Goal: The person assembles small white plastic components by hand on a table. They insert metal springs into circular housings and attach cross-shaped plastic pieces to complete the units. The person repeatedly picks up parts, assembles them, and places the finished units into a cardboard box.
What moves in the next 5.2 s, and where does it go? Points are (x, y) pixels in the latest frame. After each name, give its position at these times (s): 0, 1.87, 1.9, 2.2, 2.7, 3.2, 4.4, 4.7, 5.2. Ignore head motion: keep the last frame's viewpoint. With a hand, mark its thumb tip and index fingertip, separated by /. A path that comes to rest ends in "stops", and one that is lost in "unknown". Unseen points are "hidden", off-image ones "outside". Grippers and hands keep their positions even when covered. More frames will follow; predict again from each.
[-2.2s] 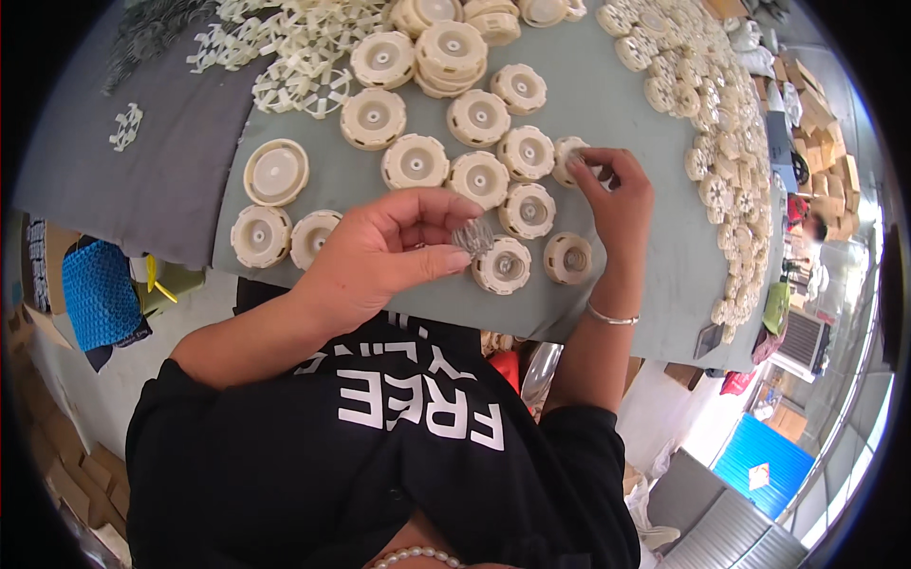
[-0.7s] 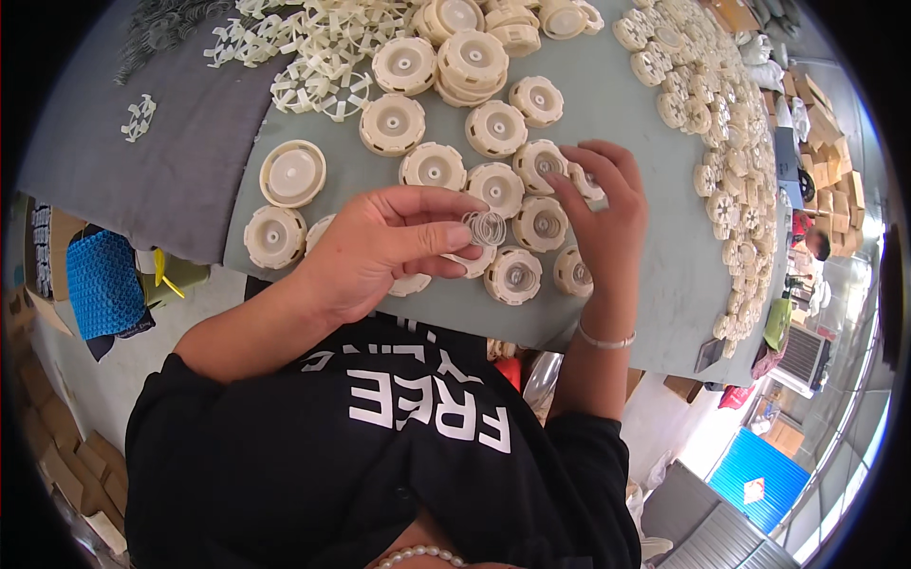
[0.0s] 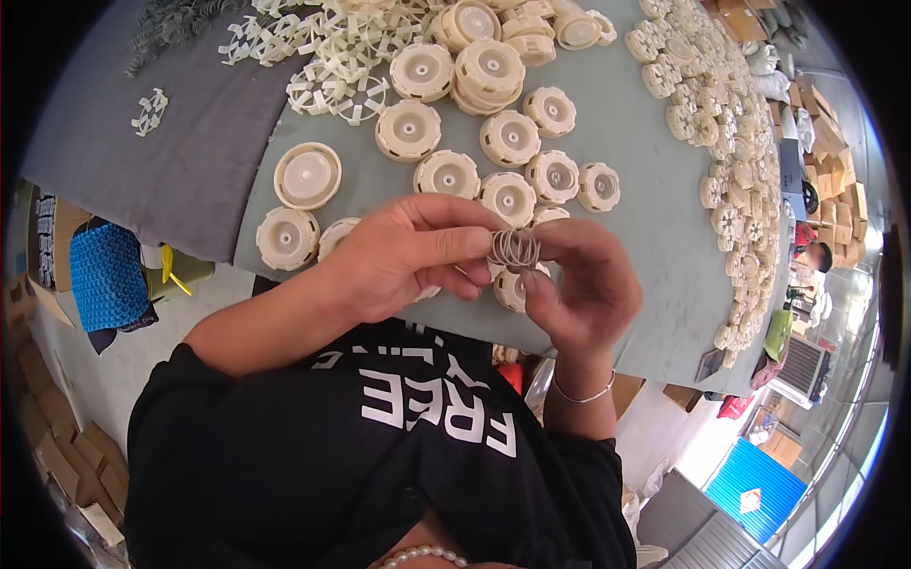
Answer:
white cross-shaped plastic piece: hidden hidden hidden hidden hidden (456, 5) (626, 286) stops
bunch of metal springs: hidden hidden hidden hidden hidden (216, 8) (476, 296) (455, 326) (442, 263)
metal coil spring: hidden hidden hidden hidden hidden hidden hidden (535, 312) (508, 201)
left hand: (473, 235)/(497, 224) (329, 110)/(347, 79) (326, 113)/(344, 85) (192, 75)/(176, 55) (222, 22)/outside outside (473, 293)/(498, 266) (463, 289)/(492, 306) (441, 287)/(459, 246)
right hand: (517, 268)/(543, 224) (566, 168)/(572, 145) (567, 176)/(572, 154) (542, 200)/(544, 180) (375, 113)/(346, 86) (466, 3)/outside (479, 329)/(509, 296) (516, 334)/(548, 294) (528, 210)/(533, 197)

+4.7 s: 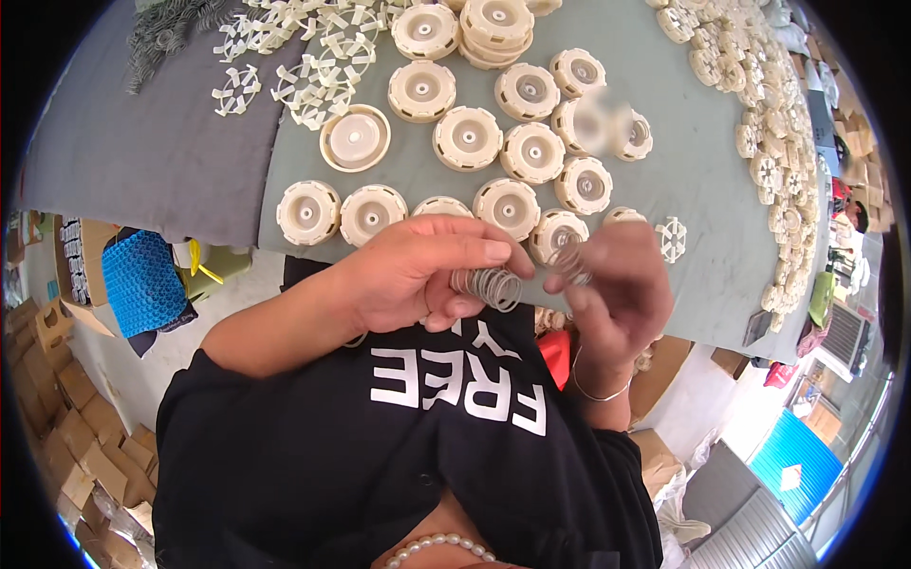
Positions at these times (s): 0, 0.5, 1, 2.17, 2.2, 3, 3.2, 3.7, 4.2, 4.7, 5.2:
bunch of metal springs: (487, 286) (469, 221) (486, 271) (466, 270) (467, 271) (461, 314) (457, 286) (355, 191) (442, 250) (436, 241) (424, 196)
metal coil spring: (569, 263) (535, 152) stops
metal coil spring: hidden hidden hidden (498, 267) (499, 267) (521, 215) (509, 209) stops
metal coil spring: hidden hidden hidden hidden hidden hidden hidden hidden hidden (505, 159) (468, 135)
left hand: (492, 245)/(526, 263) (470, 246)/(486, 202) (482, 239)/(496, 254) (466, 257)/(468, 276) (464, 258)/(467, 280) (451, 308)/(461, 321) (444, 282)/(463, 290) (344, 186)/(391, 160) (438, 273)/(453, 220) (430, 243)/(457, 236) (396, 184)/(432, 169)
right hand: (553, 290)/(583, 244) (557, 161)/(560, 146) (511, 279)/(523, 253) (503, 300)/(506, 284) (502, 301)/(504, 286) (529, 238)/(535, 213) (519, 236)/(529, 198) (462, 249)/(458, 214) (464, 267)/(462, 217) (492, 189)/(520, 145) (427, 213)/(409, 170)

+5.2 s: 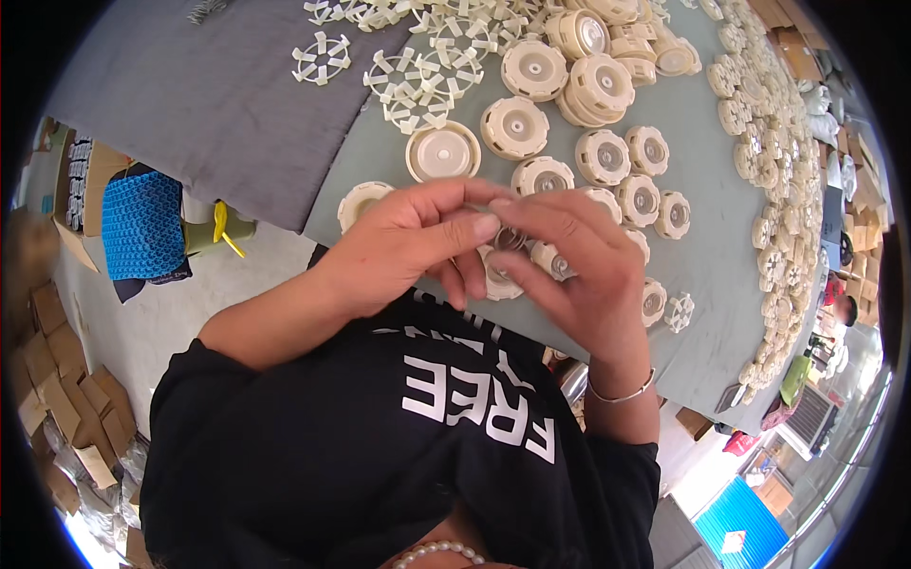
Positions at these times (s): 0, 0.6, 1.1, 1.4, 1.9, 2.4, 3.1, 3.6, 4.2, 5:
round white plastic housing: (443, 152) (430, 129) (420, 136) stops
round white plastic housing: (651, 302) (651, 302) (651, 302) (646, 294) (640, 339) (635, 342) (730, 278) hidden hidden hidden
white cross-shaped plastic piece: (679, 310) (678, 316) (678, 319) (673, 346) (672, 355) (633, 339) (737, 284) hidden hidden hidden
bunch of metal springs: hidden hidden hidden hidden hidden hidden hidden hidden (285, 13) (507, 354)
left hand: (487, 218)/(512, 208) (422, 109)/(416, 104) (546, 341)/(579, 313) (619, 325)/(652, 289) (605, 348)/(642, 310) (615, 338)/(632, 306) (608, 279)/(640, 235) outside outside (528, 375)/(553, 319)
right hand: (503, 252)/(505, 210) (601, 153)/(613, 122) (652, 324)/(687, 302) (648, 350)/(681, 326) (646, 361)/(678, 344) (604, 347)/(641, 334) (689, 306)/(720, 302) (696, 276)/(707, 265) (437, 81)/(433, 59) (651, 320)/(682, 298)

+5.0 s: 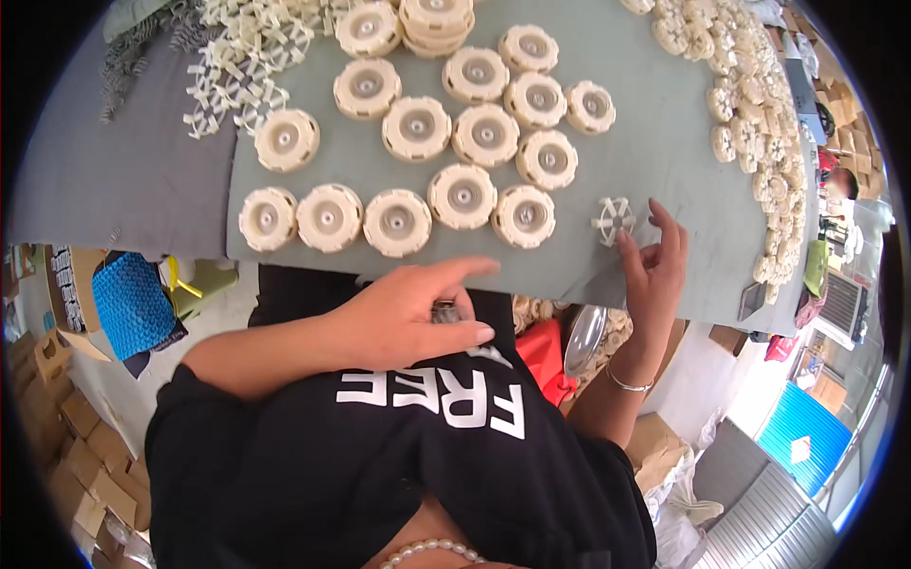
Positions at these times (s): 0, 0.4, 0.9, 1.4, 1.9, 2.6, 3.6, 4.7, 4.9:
round white plastic housing: (524, 216) (524, 216) (530, 241) (531, 244) (673, 199) hidden hidden hidden hidden
white cross-shaped plastic piece: (613, 220) (600, 237) (573, 253) (530, 243) (673, 200) hidden hidden hidden hidden
white cross-shaped plastic piece: hidden hidden hidden hidden hidden hidden hidden (240, 145) (455, 283)
white cross-shaped plastic piece: hidden hidden hidden hidden hidden hidden hidden (231, 162) (429, 306)
bunch of metal springs: (447, 313) (475, 286) (477, 286) (470, 310) (463, 332) (309, 322) hidden hidden (631, 100)
left hand: (474, 330)/(492, 263) (505, 310)/(497, 207) (515, 307)/(503, 219) (516, 257)/(522, 209) (475, 317)/(482, 306) (190, 373)/(195, 354) (194, 170)/(185, 149) (206, 103)/(262, 72) (442, 270)/(488, 239)
right hand: (624, 238)/(652, 204) (590, 269)/(601, 213) (563, 289)/(592, 229) (521, 271)/(552, 225) (666, 227)/(697, 213) (216, 318)/(250, 350) (241, 18)/(236, 20) (590, 68)/(602, 46) (513, 76)/(522, 34)

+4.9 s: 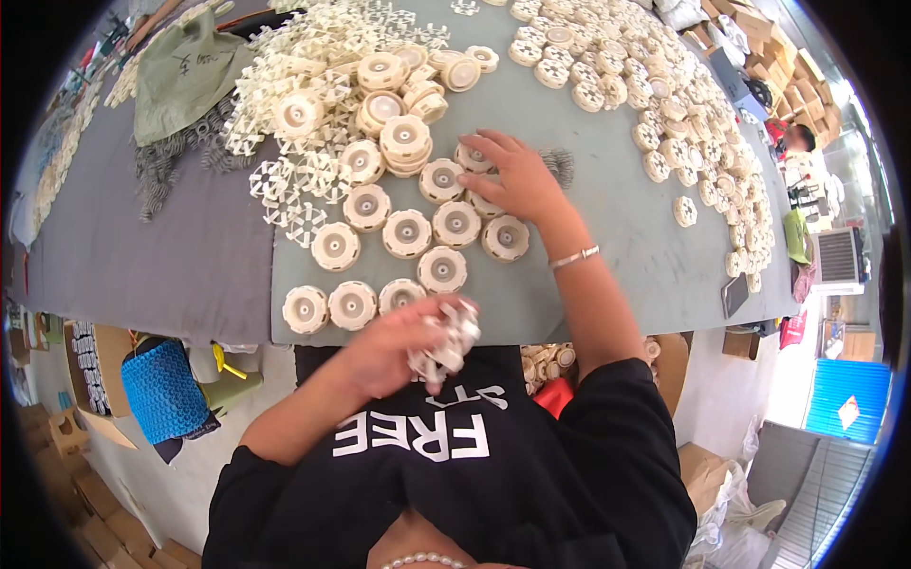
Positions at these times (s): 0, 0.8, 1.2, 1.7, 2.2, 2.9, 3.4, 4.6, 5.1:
round white plastic housing: (505, 238) (505, 238) (505, 238) (505, 238) (524, 293) (520, 312) (517, 309) hidden hidden
round white plastic housing: (542, 240) (542, 240) (542, 240) (542, 240) (542, 240) (542, 240) (542, 240) (542, 240) (532, 280)
round white plastic housing: (487, 198) (484, 262) stops
white cross-shaped plastic piece: (450, 339) (542, 350) (534, 363) (570, 344) (573, 286) (586, 302) (538, 321) hidden hidden
white cross-shaped plastic piece: (434, 358) (513, 357) (525, 362) (544, 344) (494, 341) hidden hidden (506, 341) hidden
metal coil spring: (544, 239) (544, 239) (544, 239) (544, 239) (544, 239) (544, 239) (544, 239) (544, 239) (532, 281)
left hand: (437, 328)/(469, 305) (532, 350)/(540, 319) (532, 365)/(545, 342) (537, 346)/(550, 317) (519, 341)/(505, 277) (511, 332)/(524, 287) (516, 332)/(512, 293) (510, 293)/(523, 287) (526, 319)/(544, 296)
right hand: (466, 178)/(466, 141) (539, 383)/(551, 330) (521, 406)/(526, 338) (557, 374)/(580, 313) (564, 305)/(576, 269) (578, 325)/(593, 278) (535, 346)/(549, 296) (517, 359)/(526, 316) (586, 333)/(582, 328)

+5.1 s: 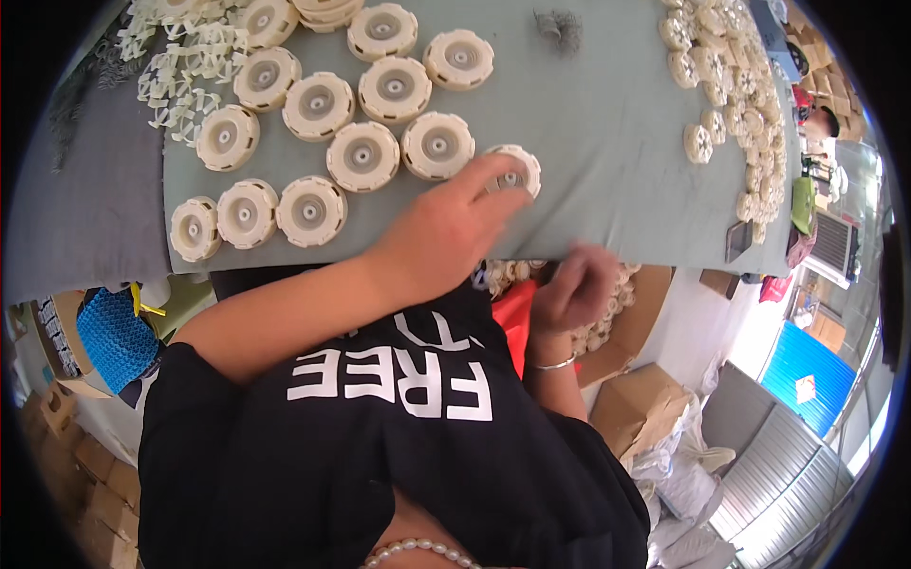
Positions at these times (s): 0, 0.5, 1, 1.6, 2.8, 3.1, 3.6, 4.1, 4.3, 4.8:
round white plastic housing: (511, 174) (505, 174) (511, 167) (518, 164) (522, 173) (509, 221) (505, 213) (496, 217) (573, 181) hidden
round white plastic housing: (437, 145) (437, 145) (437, 145) (437, 145) (437, 145) (437, 145) (437, 145) (437, 145) (437, 145) (480, 201)
white cross-shaped plastic piece: hidden hidden hidden hidden (592, 180) (594, 182) (581, 197) (498, 216) (571, 179) hidden
white cross-shaped plastic piece: hidden hidden hidden hidden (613, 162) (613, 162) (613, 162) (613, 162) (613, 162) (563, 188)
metal coil spring: (511, 175) (507, 173) (512, 170) (521, 164) (512, 209) (510, 219) (507, 213) hidden hidden hidden
left hand: (497, 226)/(527, 199) (478, 221)/(515, 175) (466, 214)/(498, 151) (394, 246)/(408, 230) (498, 227)/(525, 155) (481, 251)/(520, 182) (474, 255)/(514, 172) (483, 234)/(511, 171) (462, 224)/(499, 158) (466, 241)/(503, 168)
right hand: (576, 253)/(571, 246) (480, 274)/(477, 277) (527, 234)/(530, 234) (431, 61)/(437, 52) (617, 195)/(641, 187) (610, 183)/(627, 152) (586, 225)/(603, 167) (505, 255)/(514, 196) (581, 211)/(609, 167) (557, 218)/(576, 165)

